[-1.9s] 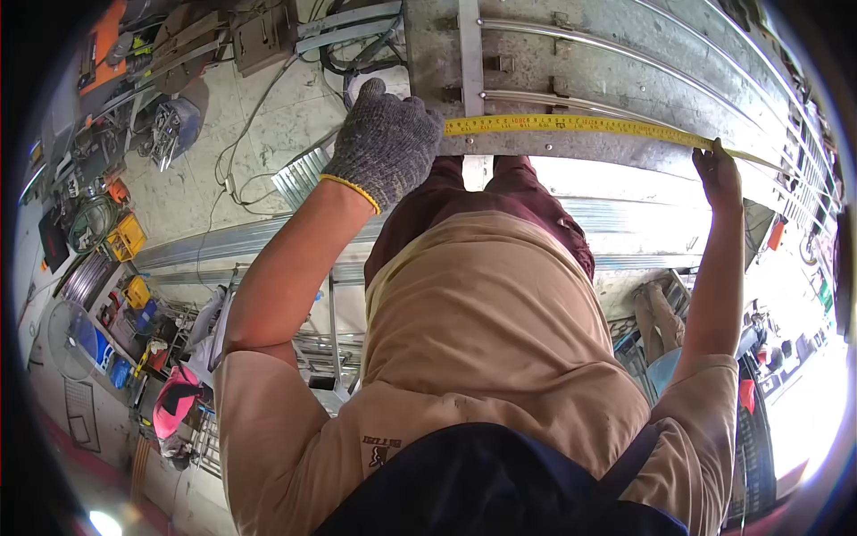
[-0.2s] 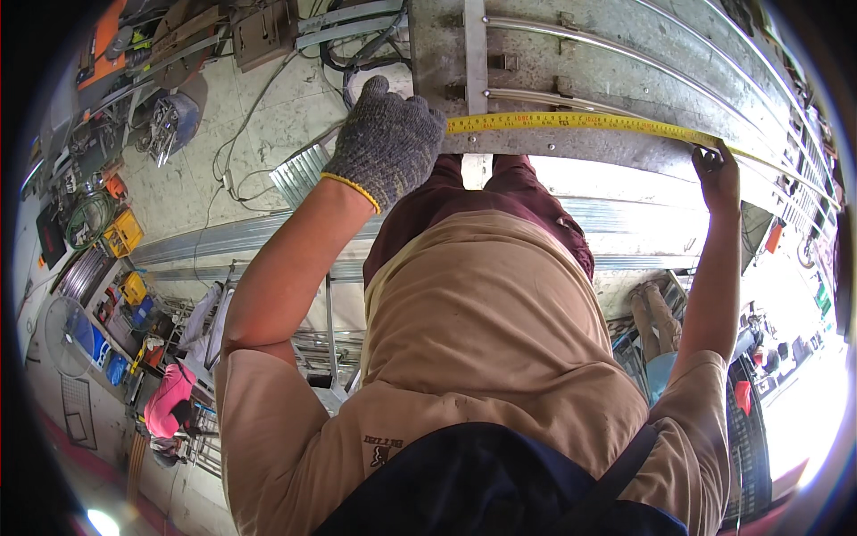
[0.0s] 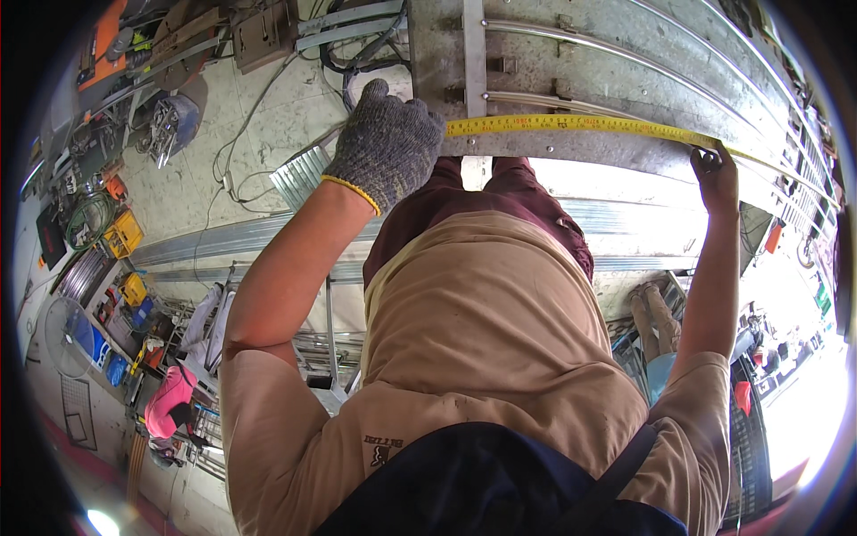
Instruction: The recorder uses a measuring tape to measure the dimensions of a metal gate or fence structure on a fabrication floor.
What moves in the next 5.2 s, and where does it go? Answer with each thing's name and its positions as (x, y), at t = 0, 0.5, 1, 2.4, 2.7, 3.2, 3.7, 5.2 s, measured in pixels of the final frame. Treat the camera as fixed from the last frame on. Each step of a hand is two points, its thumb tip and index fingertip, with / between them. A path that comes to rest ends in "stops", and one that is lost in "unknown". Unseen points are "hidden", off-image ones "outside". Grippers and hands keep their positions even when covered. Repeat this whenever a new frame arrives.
yellow tape measure: (569, 122) (571, 122) (607, 121) stops

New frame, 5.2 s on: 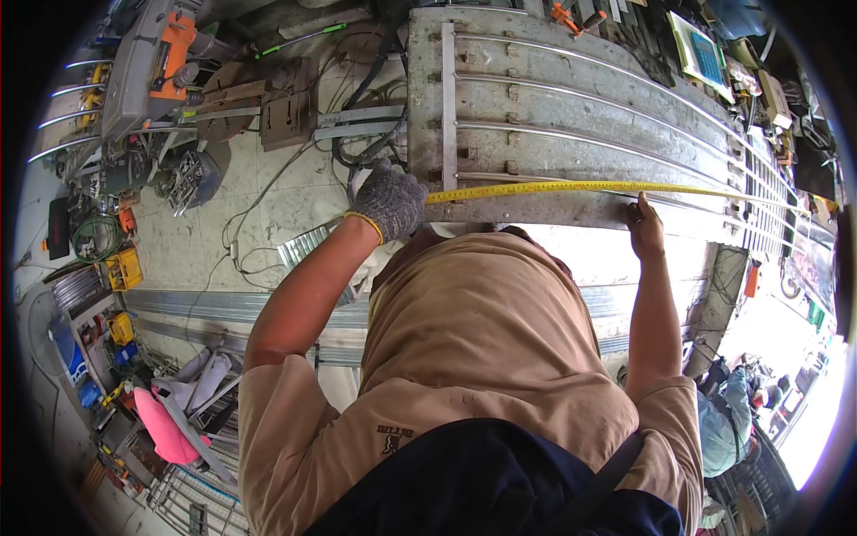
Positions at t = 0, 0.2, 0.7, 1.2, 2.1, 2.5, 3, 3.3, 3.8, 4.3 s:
yellow tape measure: (549, 186) (549, 186) (550, 187) (555, 185) (559, 187) (638, 200) (687, 216) (719, 210) (750, 212) (774, 237)
left hand: (412, 207)/(412, 200) (412, 207)/(412, 200) (412, 205)/(411, 200) (416, 202)/(409, 199) (417, 209)/(414, 204) (406, 241)/(401, 226) (467, 259)/(464, 235) (617, 233)/(610, 212) (683, 223)/(672, 206) (732, 243)/(726, 229)
right hand: (644, 194)/(633, 198) (643, 194)/(633, 198) (645, 192)/(635, 198) (645, 193)/(633, 196) (642, 195)/(625, 197) (684, 188)/(674, 186) (721, 204)/(714, 202) (692, 195)/(686, 196) (721, 214)/(710, 210) (730, 285)/(722, 282)

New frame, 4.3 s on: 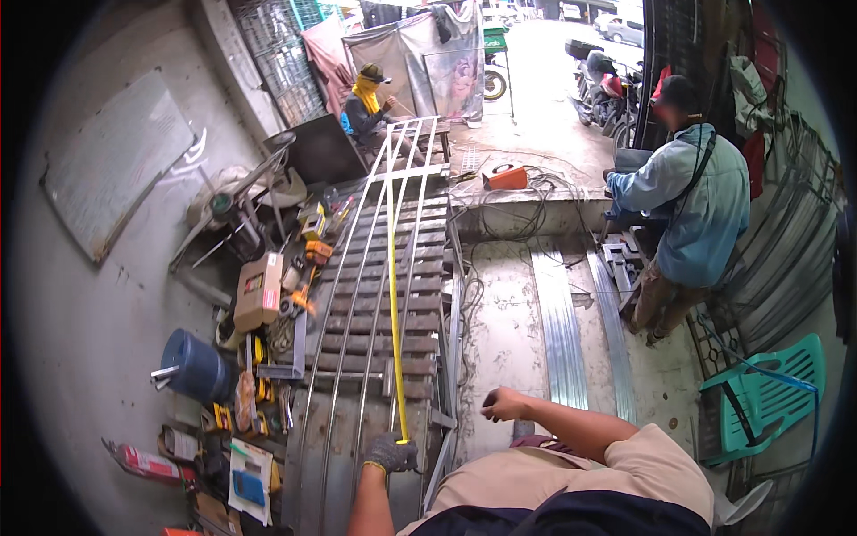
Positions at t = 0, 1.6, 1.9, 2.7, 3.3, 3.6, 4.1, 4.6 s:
yellow tape measure: (395, 315) (424, 167) (415, 167) (415, 168) (409, 168) (408, 168) (407, 169) (405, 175)
left hand: (416, 446)/(406, 445) (396, 251)/(392, 248) (379, 253)/(371, 249) (365, 258)/(358, 252) (357, 255)/(351, 251) stops
right hand: (479, 413)/(482, 415) (437, 125)/(434, 136) (424, 136)/(426, 144) (432, 138)/(433, 142) (425, 140)/(425, 145) (425, 139)/(425, 144) (425, 140)/(425, 144) (419, 147)/(421, 152)

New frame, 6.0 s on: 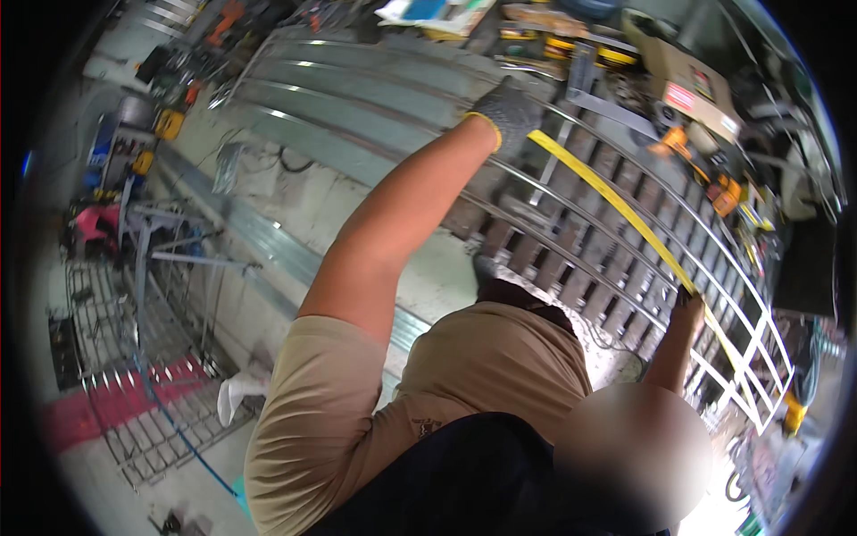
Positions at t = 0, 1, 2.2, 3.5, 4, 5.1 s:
yellow tape measure: (623, 208) (405, 79) (290, 45) stops
left hand: (523, 123)/(524, 124) (326, 53)/(329, 56) (259, 41)/(267, 38) (263, 41)/(267, 38) (262, 41)/(266, 38) (250, 40)/(260, 32)
right hand: (683, 288)/(692, 297) (551, 132)/(545, 135) (351, 61)/(354, 70) (343, 58)/(348, 68) (343, 59)/(348, 69) (372, 69)/(384, 64)

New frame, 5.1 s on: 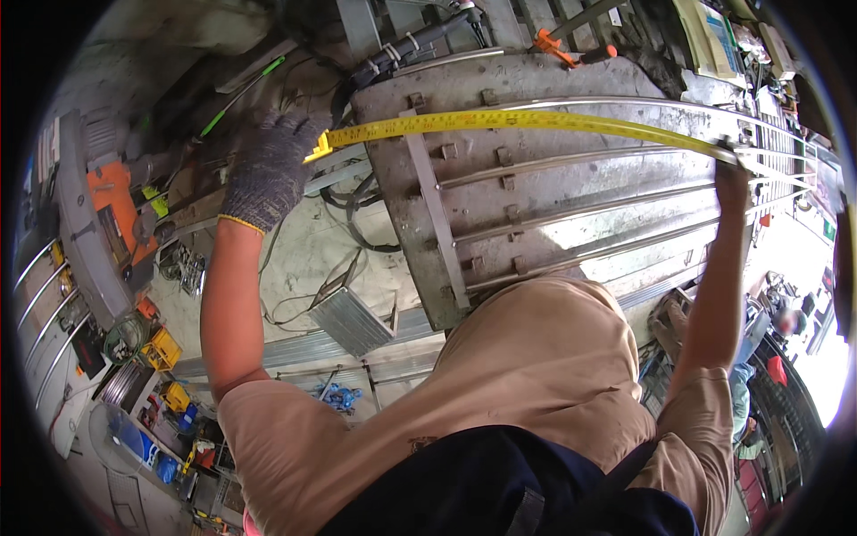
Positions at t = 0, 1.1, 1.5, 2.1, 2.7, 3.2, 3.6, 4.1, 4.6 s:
yellow tape measure: (522, 119) (647, 285) (646, 296) (625, 293) (648, 85) (647, 85) (639, 83) stops
left hand: (308, 166)/(323, 128) (568, 332)/(585, 306) (616, 345)/(619, 329) (645, 320)/(655, 293) (671, 130)/(680, 119) (663, 135)/(678, 111) (559, 257)/(561, 243) (497, 290)/(490, 278) (401, 175)/(372, 149)
right hand: (716, 149)/(718, 136) (753, 268)/(751, 274) (733, 268)/(729, 273) (686, 291)/(668, 279) (674, 299)/(669, 288) (682, 287)/(677, 278) (704, 238)/(695, 232) (689, 221)/(678, 221) (629, 240)/(635, 241)

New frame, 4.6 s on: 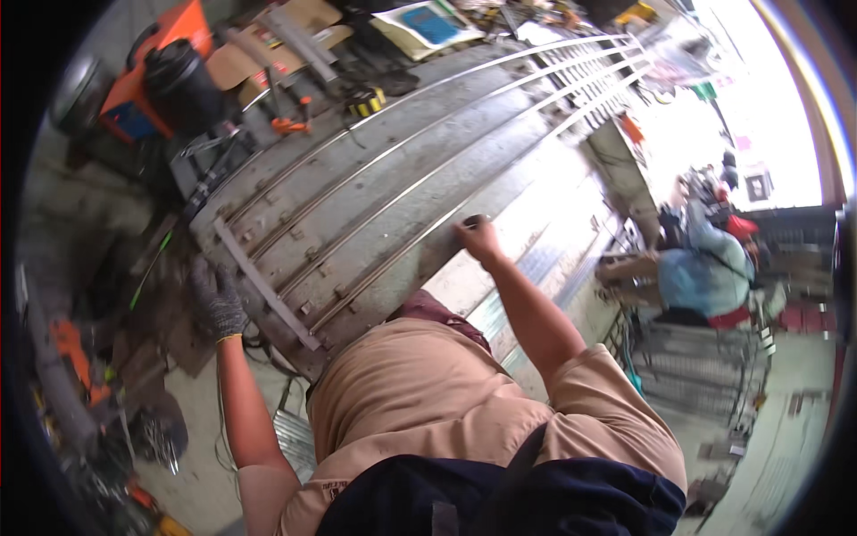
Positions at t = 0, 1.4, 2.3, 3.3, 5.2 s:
metal gate frame of steel tubes: (435, 154) (430, 167) (434, 222) (434, 177) (427, 172)
left hand: (225, 263)/(205, 254) (206, 223)/(192, 215) (223, 207)/(216, 195) (243, 269)/(221, 267) (239, 225)/(203, 248)
right hand: (456, 224)/(468, 224) (524, 170)/(527, 167) (554, 151)/(556, 151) (521, 156)/(525, 168) (519, 154)/(517, 164)

